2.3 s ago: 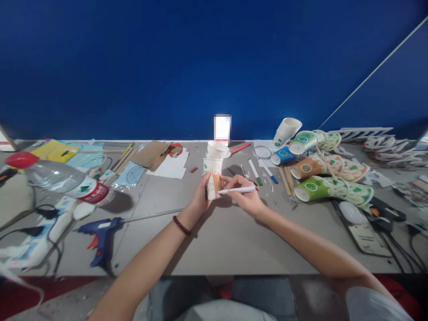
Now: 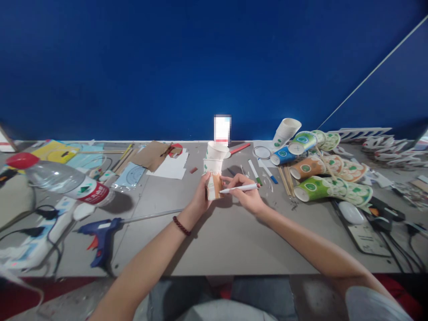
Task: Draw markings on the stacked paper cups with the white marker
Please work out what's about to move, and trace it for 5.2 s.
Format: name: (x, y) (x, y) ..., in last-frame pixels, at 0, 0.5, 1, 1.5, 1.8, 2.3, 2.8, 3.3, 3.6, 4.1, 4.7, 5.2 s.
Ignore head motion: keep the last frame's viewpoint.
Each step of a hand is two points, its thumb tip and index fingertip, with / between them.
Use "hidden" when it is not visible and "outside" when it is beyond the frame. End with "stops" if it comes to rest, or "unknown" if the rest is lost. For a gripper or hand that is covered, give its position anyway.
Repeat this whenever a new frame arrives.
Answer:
right hand: (229, 191)/(231, 191) (229, 192)/(232, 192) (230, 193)/(233, 194) (229, 195)/(232, 197) (230, 191)/(232, 191) (231, 186)/(235, 188) (231, 181)/(234, 181) (229, 181)/(230, 180) (229, 181)/(229, 180) (229, 182)/(230, 180) (228, 187)/(230, 187) (228, 188)/(230, 188)

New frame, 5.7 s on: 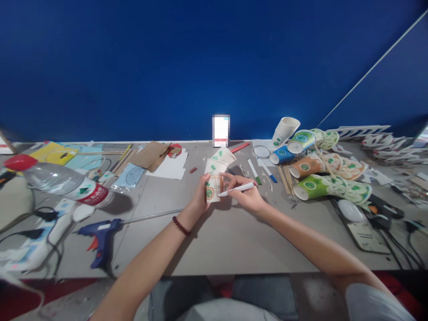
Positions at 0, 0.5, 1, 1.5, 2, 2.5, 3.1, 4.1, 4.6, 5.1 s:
right hand: (227, 192)/(229, 194) (228, 193)/(228, 194) (227, 188)/(229, 189) (228, 194)/(229, 196) (227, 196)/(227, 199) (227, 197)/(228, 200) (228, 185)/(230, 187) (228, 182)/(229, 181) (227, 184)/(231, 185) (228, 184)/(231, 186)

